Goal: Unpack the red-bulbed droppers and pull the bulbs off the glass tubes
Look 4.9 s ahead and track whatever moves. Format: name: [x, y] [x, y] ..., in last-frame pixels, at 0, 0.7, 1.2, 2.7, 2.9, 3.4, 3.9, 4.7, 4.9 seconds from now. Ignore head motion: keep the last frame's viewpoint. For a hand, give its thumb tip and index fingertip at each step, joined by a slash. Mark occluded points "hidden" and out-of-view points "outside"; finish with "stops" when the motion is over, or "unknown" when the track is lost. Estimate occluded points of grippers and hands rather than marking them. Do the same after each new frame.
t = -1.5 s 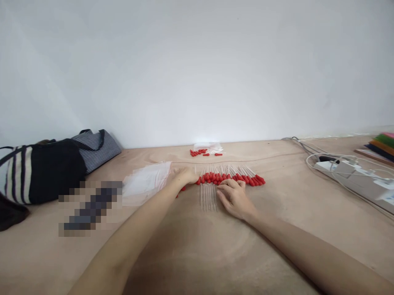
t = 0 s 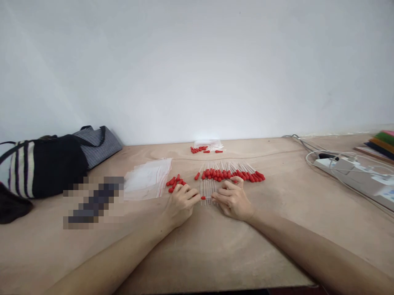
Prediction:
red rubber bulb: [203, 198] [169, 180] hidden hidden hidden hidden hidden hidden hidden
clear glass tube: [211, 197] [225, 183] [219, 188] hidden hidden hidden hidden hidden hidden
red rubber bulb: [197, 176] [197, 176] [197, 176] [208, 193] [208, 193] [209, 196] [194, 188] [165, 175] [164, 174]
clear glass tube: [201, 167] [201, 167] [201, 167] [215, 192] [215, 193] [216, 195] [229, 185] [221, 185] [221, 186]
left hand: [193, 197]/[200, 201] [173, 180]/[170, 176] [195, 178]/[191, 179] [205, 193]/[208, 194] [204, 193]/[208, 194] [204, 194]/[207, 197] [195, 189]/[198, 191] [174, 176]/[172, 176] [170, 173]/[170, 174]
right hand: [216, 198]/[214, 201] [229, 187]/[224, 185] [223, 192]/[217, 190] [219, 192]/[213, 194] [220, 193]/[213, 194] [221, 195]/[215, 196] [228, 188]/[225, 188] [227, 189]/[219, 189] [226, 191]/[219, 191]

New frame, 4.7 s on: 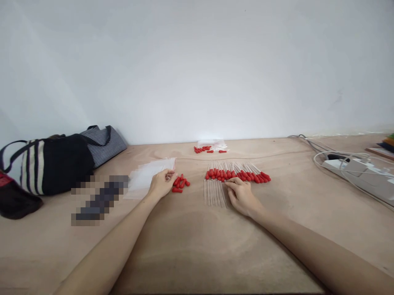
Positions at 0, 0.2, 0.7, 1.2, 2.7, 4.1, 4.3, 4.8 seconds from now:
red rubber bulb: [207, 175] [207, 175] [207, 174] [199, 170] [179, 181] hidden hidden hidden
clear glass tube: hidden hidden hidden [207, 159] [240, 181] hidden hidden hidden
left hand: [177, 175]/[176, 175] [174, 172]/[174, 173] [208, 177]/[205, 179] [196, 175]/[195, 175] [185, 181]/[186, 184] [193, 191]/[196, 193] [193, 187]/[195, 187] [213, 174]/[212, 172]
right hand: [231, 189]/[223, 189] [231, 191]/[223, 191] [230, 195]/[220, 191] [232, 185]/[225, 174] [241, 183]/[235, 183] [198, 194]/[196, 199] [216, 185]/[215, 188] [235, 181]/[233, 185]

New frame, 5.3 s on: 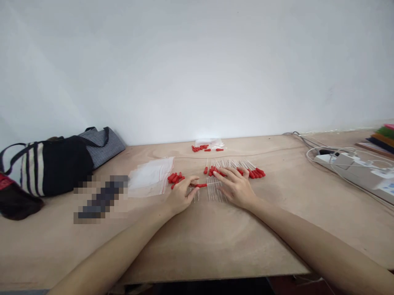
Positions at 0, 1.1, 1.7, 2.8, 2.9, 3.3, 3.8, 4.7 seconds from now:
red rubber bulb: [201, 186] [191, 186] [175, 172] hidden hidden hidden hidden hidden
clear glass tube: [214, 184] [227, 184] [230, 181] [225, 184] [225, 184] hidden hidden hidden
red rubber bulb: hidden [206, 171] [206, 171] [201, 163] [200, 162] [202, 191] [207, 193] [180, 169]
clear glass tube: hidden hidden hidden hidden [204, 153] [212, 189] [214, 194] [230, 180]
left hand: [197, 188]/[199, 180] [193, 186]/[193, 188] [177, 174]/[176, 172] [206, 166]/[203, 170] [201, 165]/[199, 170] [198, 192]/[198, 193] [207, 194]/[208, 193] [180, 172]/[180, 165]
right hand: [219, 186]/[214, 175] [228, 184]/[222, 182] [236, 185]/[229, 185] [226, 183]/[223, 181] [228, 181]/[224, 179] [216, 190]/[209, 183] [219, 192]/[211, 193] [236, 184]/[230, 184]

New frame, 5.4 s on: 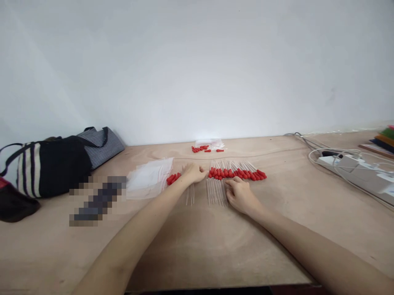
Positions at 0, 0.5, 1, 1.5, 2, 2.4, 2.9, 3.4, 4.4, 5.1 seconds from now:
red rubber bulb: hidden hidden [196, 161] [196, 161] [196, 161] [196, 161] [196, 161] [196, 161] [164, 172] hidden
red rubber bulb: [211, 174] [209, 174] [192, 174] [207, 193] [208, 198] [195, 193] [169, 169] hidden hidden hidden
clear glass tube: hidden hidden [197, 166] [215, 192] [216, 198] [228, 189] [233, 179] [229, 186] hidden hidden
left hand: [206, 172]/[202, 176] [210, 175]/[207, 175] [192, 176]/[188, 181] [202, 196]/[203, 197] [207, 198]/[203, 202] [198, 194]/[196, 198] [172, 171]/[170, 171] [190, 162]/[190, 159] [164, 173]/[166, 172] [177, 199]/[177, 183]
right hand: [231, 190]/[224, 187] [229, 188]/[223, 184] [227, 187]/[222, 184] [219, 191]/[209, 190] [220, 196]/[213, 198] [228, 190]/[223, 191] [241, 183]/[232, 181] [236, 190]/[227, 188] [228, 184]/[223, 181] [197, 166]/[195, 168]

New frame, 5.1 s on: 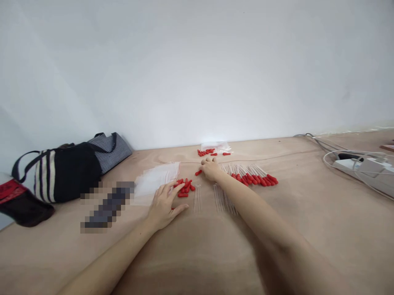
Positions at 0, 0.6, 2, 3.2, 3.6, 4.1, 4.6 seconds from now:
red rubber bulb: [198, 173] [213, 177] [241, 188] [223, 197] [223, 199] [181, 180] hidden
clear glass tube: [206, 167] [221, 172] [250, 185] [231, 197] [232, 200] [241, 180] [231, 192]
left hand: [186, 204]/[185, 188] [182, 201]/[183, 205] [194, 199]/[196, 198] [219, 197]/[219, 197] [213, 196]/[213, 200] [186, 180]/[185, 177] [193, 181]/[190, 181]
right hand: [205, 170]/[202, 171] [224, 173]/[217, 177] [250, 187]/[243, 188] [229, 195]/[230, 198] [233, 196]/[232, 198] [247, 186]/[236, 179] [231, 192]/[224, 192]

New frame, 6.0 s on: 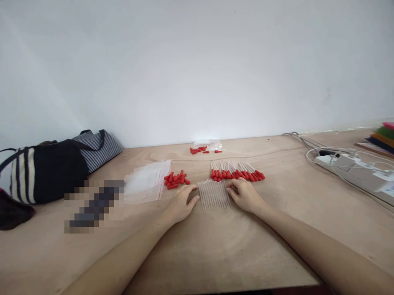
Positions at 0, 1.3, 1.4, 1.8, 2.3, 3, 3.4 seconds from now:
red rubber bulb: hidden [222, 190] [216, 194] [210, 197] [206, 191] [203, 196] [206, 197]
clear glass tube: hidden [219, 177] [215, 179] [214, 182] [213, 189] [213, 196] [213, 197]
left hand: [197, 196]/[200, 189] [196, 193]/[197, 195] [200, 193]/[200, 200] [210, 195]/[206, 204] [204, 193]/[209, 194] [205, 197]/[203, 201] [207, 198]/[204, 202]
right hand: [231, 189]/[228, 192] [224, 193]/[221, 191] [219, 199]/[215, 200] [211, 203]/[207, 205] [217, 190]/[208, 188] [215, 196]/[214, 200] [212, 196]/[217, 204]

